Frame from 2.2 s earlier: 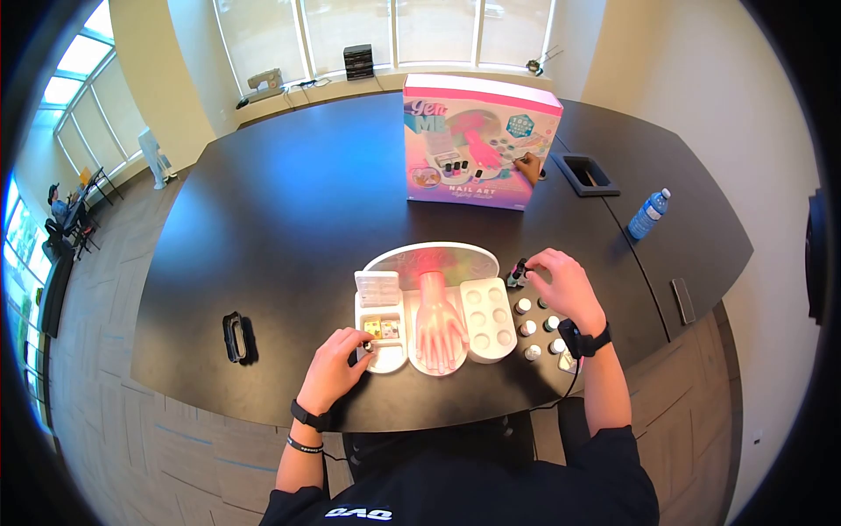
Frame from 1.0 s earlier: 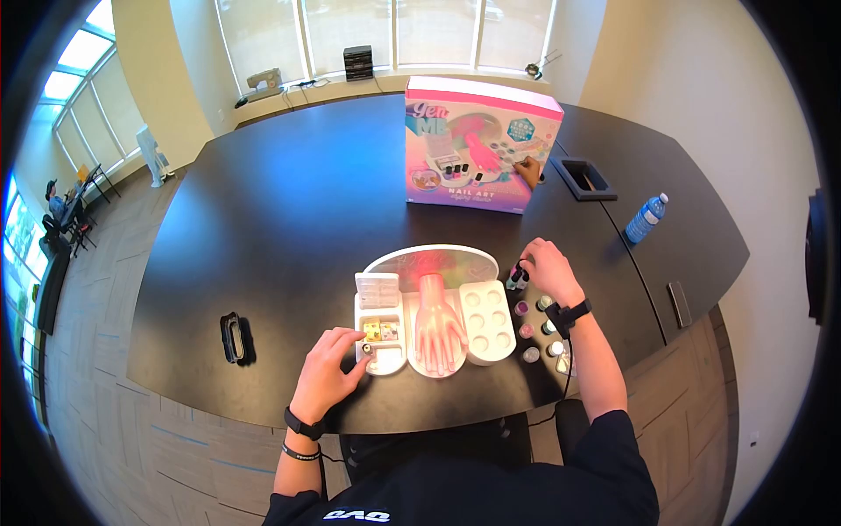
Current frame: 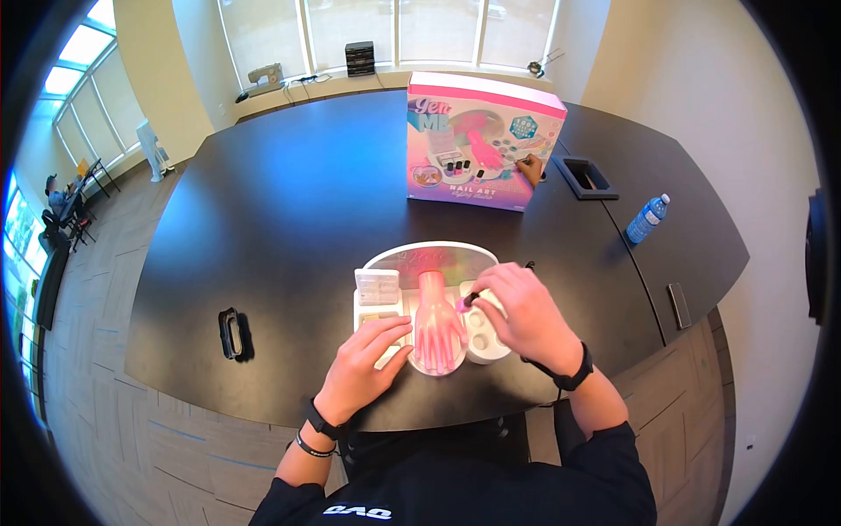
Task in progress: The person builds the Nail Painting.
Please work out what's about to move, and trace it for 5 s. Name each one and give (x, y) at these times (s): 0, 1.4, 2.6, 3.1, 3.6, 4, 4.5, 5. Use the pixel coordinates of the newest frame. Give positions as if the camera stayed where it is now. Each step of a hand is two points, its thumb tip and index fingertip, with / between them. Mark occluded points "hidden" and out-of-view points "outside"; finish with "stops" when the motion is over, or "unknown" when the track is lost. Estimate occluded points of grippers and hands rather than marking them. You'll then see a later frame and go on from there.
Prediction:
pink nail polish bottle: (465, 304) (376, 347) (374, 347) (376, 347) hidden hidden hidden hidden
purple nail polish bottle: hidden (530, 268) (530, 268) (530, 268) (530, 268) (535, 268) (543, 263) (482, 311)
left hand: (409, 345)/(410, 324) (382, 349)/(382, 338) (380, 349)/(381, 337) (381, 352)/(386, 336) (379, 353)/(381, 333) (381, 351)/(381, 333) (385, 348)/(384, 334) (404, 352)/(403, 330)
right hand: (478, 300)/(481, 288) (462, 335)/(462, 319) (511, 291)/(512, 272) (541, 257)/(540, 249) (538, 269)/(526, 256) (540, 269)/(536, 258) (552, 261)/(550, 247) (494, 307)/(486, 292)

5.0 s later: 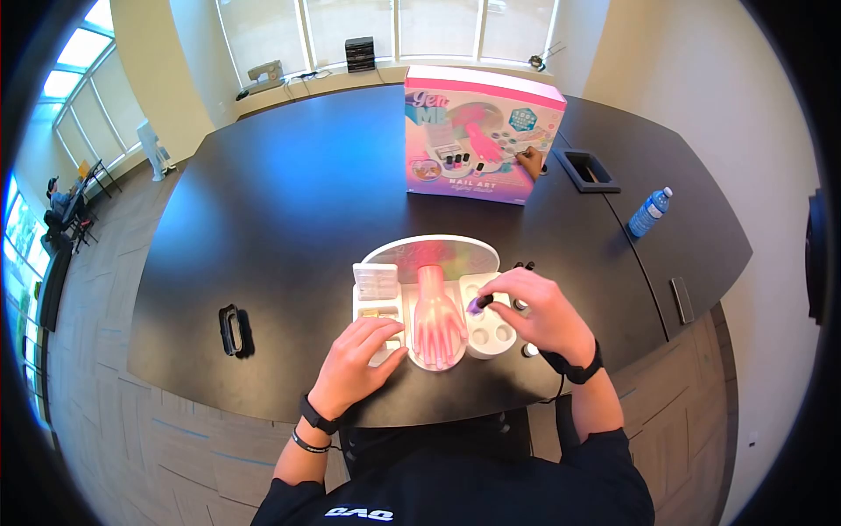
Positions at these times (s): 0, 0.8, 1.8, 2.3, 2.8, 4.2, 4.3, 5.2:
purple nail polish bottle: (478, 305) (418, 350) (388, 342) (386, 341) (384, 341) hidden hidden hidden
teal nail polish bottle: (518, 267) (518, 267) (518, 267) (518, 267) (518, 267) (517, 272) (517, 272) (445, 346)
left hand: (402, 347)/(401, 325) (414, 355)/(417, 328) (389, 346)/(391, 336) (387, 344)/(390, 334) (388, 347)/(392, 330) (394, 363)/(401, 346) (395, 364)/(402, 347) (421, 366)/(426, 340)
right hand: (493, 301)/(484, 286) (431, 351)/(418, 341) (451, 343)/(447, 334) (458, 341)/(453, 331) (490, 305)/(487, 294) (520, 273)/(520, 261) (519, 274)/(520, 262) (453, 349)/(449, 332)

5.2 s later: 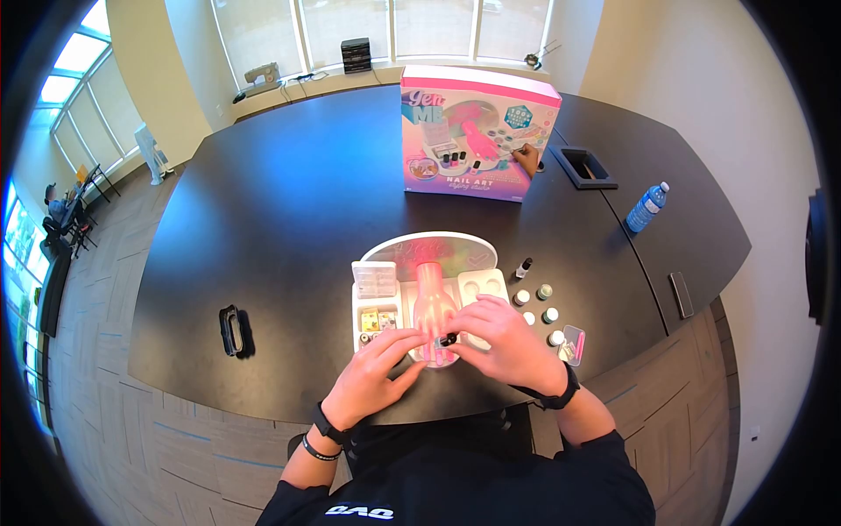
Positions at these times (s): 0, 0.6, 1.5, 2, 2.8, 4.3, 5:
teal nail polish bottle: (444, 341) (410, 356) (366, 355) stops
white nail polish bottle: (523, 268) (523, 268) (523, 268) (523, 268) (523, 268) (525, 268) (495, 289)
left hand: (421, 362)/(425, 336) (411, 367)/(409, 339) (372, 361)/(371, 344) (369, 358)/(371, 342) (369, 359)/(370, 342) (374, 352)/(367, 340) (386, 350)/(384, 322)
right hand: (453, 344)/(448, 328) (423, 366)/(417, 346) (474, 333)/(471, 316) (483, 331)/(482, 314) (488, 327)/(486, 314) (530, 265)/(529, 255) (504, 288)/(502, 274)

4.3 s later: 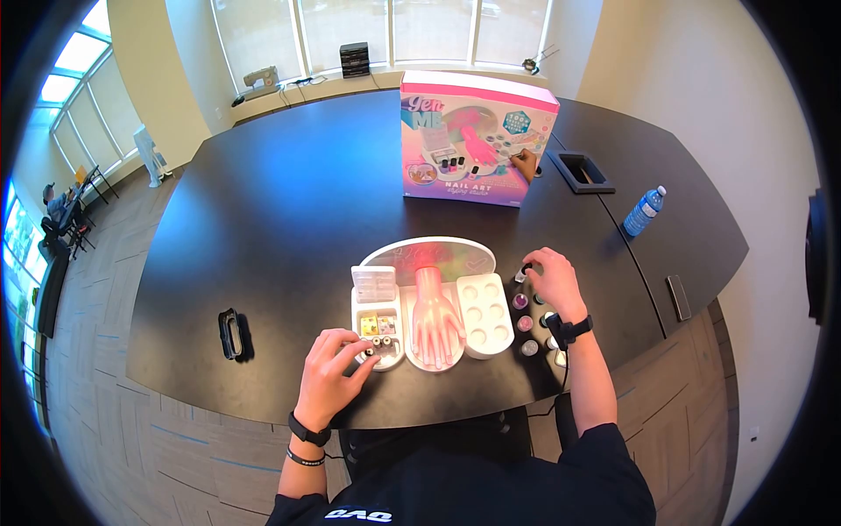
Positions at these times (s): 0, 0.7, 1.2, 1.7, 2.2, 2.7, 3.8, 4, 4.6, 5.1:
white nail polish bottle: (523, 272) (494, 293) (442, 340) (415, 359) (385, 354) (383, 356) (380, 354) stops
left hand: (374, 355)/(367, 343) (386, 353)/(384, 326) (416, 360)/(413, 332) (414, 367)/(411, 344) (388, 362)/(388, 344) (382, 361)/(383, 348) (379, 359)/(380, 345) (380, 359)/(380, 344) (379, 352)/(372, 340) (378, 350)/(372, 332)
right hand: (528, 269)/(527, 259) (502, 292)/(500, 278) (449, 341)/(442, 322) (424, 365)/(415, 346) (438, 354)/(430, 330) (448, 356)/(439, 338) (460, 356)/(455, 343) (465, 352)/(460, 339) (512, 310)/(513, 299) (530, 293)/(529, 282)

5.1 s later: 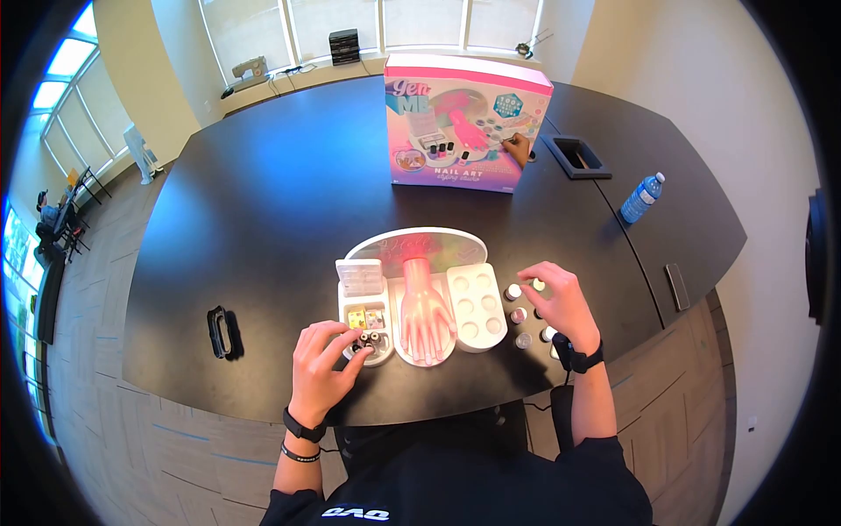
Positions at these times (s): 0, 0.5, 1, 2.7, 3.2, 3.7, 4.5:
purple glitter jar: (513, 292) (513, 291) (514, 290) (462, 281) stops
right hand: (523, 284)/(522, 273) (521, 289)/(520, 274) (515, 295)/(513, 282) (463, 286)/(463, 273) (468, 288)/(467, 273) (499, 287)/(499, 272) (536, 290)/(535, 277)

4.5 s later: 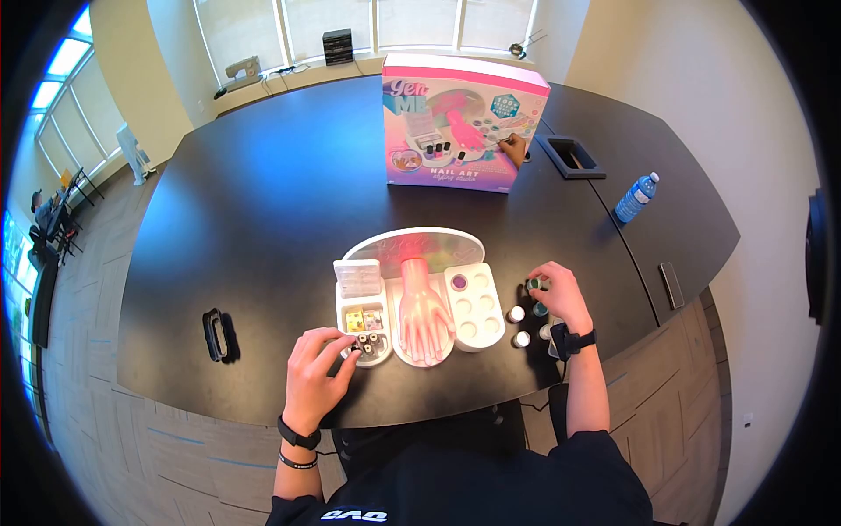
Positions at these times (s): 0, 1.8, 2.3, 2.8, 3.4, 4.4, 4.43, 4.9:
green glitter jar: (534, 284) (482, 277) stops
right hand: (533, 290)/(532, 276) (482, 283)/(477, 269) (481, 287)/(479, 273) (512, 296)/(512, 278) (513, 302)/(513, 285) (541, 289)/(543, 274) (540, 294)/(543, 278) (524, 322)/(519, 312)

